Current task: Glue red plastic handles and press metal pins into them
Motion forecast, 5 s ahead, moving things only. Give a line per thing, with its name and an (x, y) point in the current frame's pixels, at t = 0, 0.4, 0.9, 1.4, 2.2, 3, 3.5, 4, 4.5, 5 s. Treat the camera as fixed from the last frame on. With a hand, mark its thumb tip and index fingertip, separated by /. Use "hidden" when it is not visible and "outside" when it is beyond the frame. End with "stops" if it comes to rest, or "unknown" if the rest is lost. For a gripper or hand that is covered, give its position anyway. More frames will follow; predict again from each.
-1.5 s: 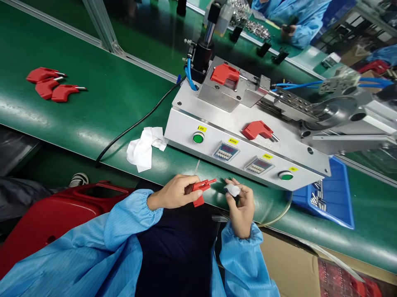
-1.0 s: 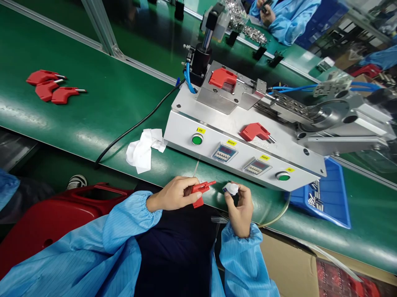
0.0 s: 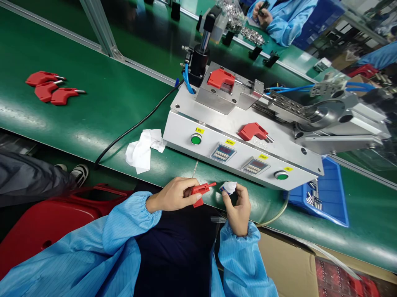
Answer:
red plastic handle: (198, 192) (199, 192) (198, 188) (197, 190) (195, 191) (198, 186) (199, 184) (196, 183) (212, 119) (233, 82)
red plastic handle with metal pin: (221, 78) (221, 78) (221, 78) (221, 78) (221, 78) (221, 78) (221, 78) (225, 79) (266, 124) (275, 135)
small metal pin: hidden hidden hidden hidden (325, 197) (297, 153) (251, 82) hidden hidden hidden
left hand: (200, 193)/(193, 195) (200, 194)/(193, 195) (201, 187)/(195, 190) (199, 188)/(193, 192) (199, 190)/(193, 193) (200, 184)/(198, 184) (201, 183)/(202, 179) (203, 182)/(204, 174) (216, 121)/(221, 112) (232, 77)/(228, 80)
right hand: (223, 188)/(227, 185) (223, 188)/(227, 184) (223, 189)/(228, 184) (223, 193)/(227, 184) (316, 186)/(330, 196) (299, 148)/(291, 148) (256, 82)/(247, 86) (232, 79)/(226, 81) (276, 122)/(271, 124) (321, 175)/(309, 171)

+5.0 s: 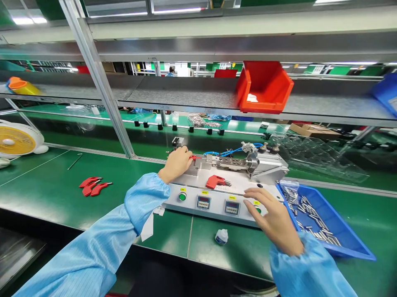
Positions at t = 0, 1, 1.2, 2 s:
red plastic handle with metal pin: (216, 181) (216, 181) (216, 181) (187, 236)
red plastic handle with metal pin: (212, 183) (212, 183) (212, 183) (185, 250)
left hand: (190, 157)/(190, 158) (188, 193)/(188, 193) (212, 188)/(211, 180) (188, 237)/(196, 233)
right hand: (246, 197)/(243, 197) (247, 218)/(249, 232) (231, 223)/(233, 236) (225, 218)/(227, 228)

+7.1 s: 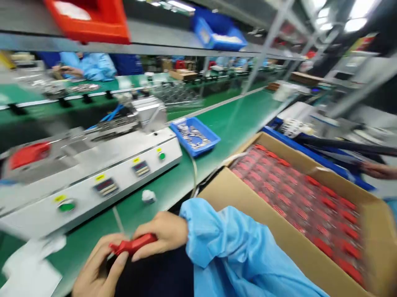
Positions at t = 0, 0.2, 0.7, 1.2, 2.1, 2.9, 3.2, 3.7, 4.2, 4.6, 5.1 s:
small white glue bottle: (148, 196) (148, 196) (148, 196) (148, 196) (146, 186) (146, 187) (146, 187) (144, 187) (144, 188) (144, 187) (142, 194)
red plastic handle: (133, 244) (131, 235) (122, 222) (96, 222) (103, 221) (104, 221) (107, 221) stops
left hand: (124, 247)/(124, 248) (122, 239)/(126, 240) (116, 234)/(131, 217) (87, 227)/(108, 219) (92, 219)/(114, 217) (95, 220)/(115, 219) (98, 220)/(117, 217) (100, 221)/(118, 217) (101, 220)/(120, 215) (102, 221)/(117, 218) (112, 226)/(110, 217)
right hand: (126, 265)/(137, 248) (128, 239)/(140, 239) (118, 232)/(131, 247) (145, 192)/(148, 180) (137, 187)/(140, 186) (137, 189)/(140, 188) (137, 189)/(140, 188) (135, 189)/(139, 188) (135, 189)/(139, 189) (135, 188)/(139, 188) (132, 198)/(137, 196)

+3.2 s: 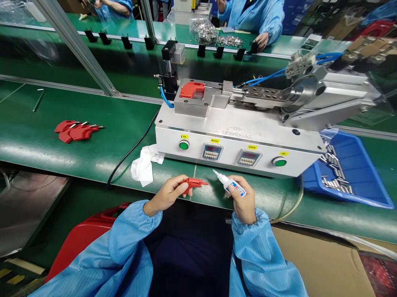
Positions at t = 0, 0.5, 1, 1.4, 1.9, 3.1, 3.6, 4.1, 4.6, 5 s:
small white glue bottle: (231, 185) (229, 184) (230, 184) (230, 183) (224, 188) (230, 187) (235, 185) (230, 193) (227, 194) (226, 193)
left hand: (189, 181)/(195, 187) (190, 183)/(196, 187) (191, 183)/(198, 187) (191, 185)/(195, 188) (194, 194)/(193, 183) (193, 191)/(194, 181) (187, 180)/(196, 180) stops
right hand: (227, 182)/(224, 179) (225, 181)/(224, 180) (226, 181)/(224, 180) (226, 181)/(225, 180) (219, 187)/(219, 186) (224, 186)/(224, 182) (234, 181)/(230, 179) (223, 188)/(224, 186) (220, 189)/(219, 188) (219, 189)/(219, 188)

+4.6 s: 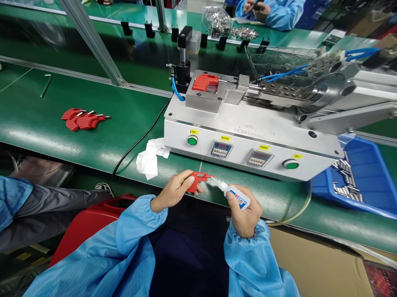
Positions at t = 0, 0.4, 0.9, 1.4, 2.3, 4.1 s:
red plastic handle: (205, 82) (205, 82) (205, 82) (205, 82) (205, 82) (236, 82)
small white glue bottle: (234, 194) (234, 194) (240, 188) (238, 194) (238, 194) hidden
red plastic handle: (196, 181) (196, 182) (195, 180) (193, 189) (200, 184) (205, 171)
left hand: (196, 175)/(202, 180) (196, 176)/(202, 180) (195, 175)/(201, 179) (193, 183)/(195, 187) (200, 178)/(205, 184) (207, 174)/(207, 168)
right hand: (227, 188)/(226, 187) (226, 188)/(225, 187) (234, 189)/(236, 184) (258, 204)/(262, 189) outside (242, 88)/(239, 94)

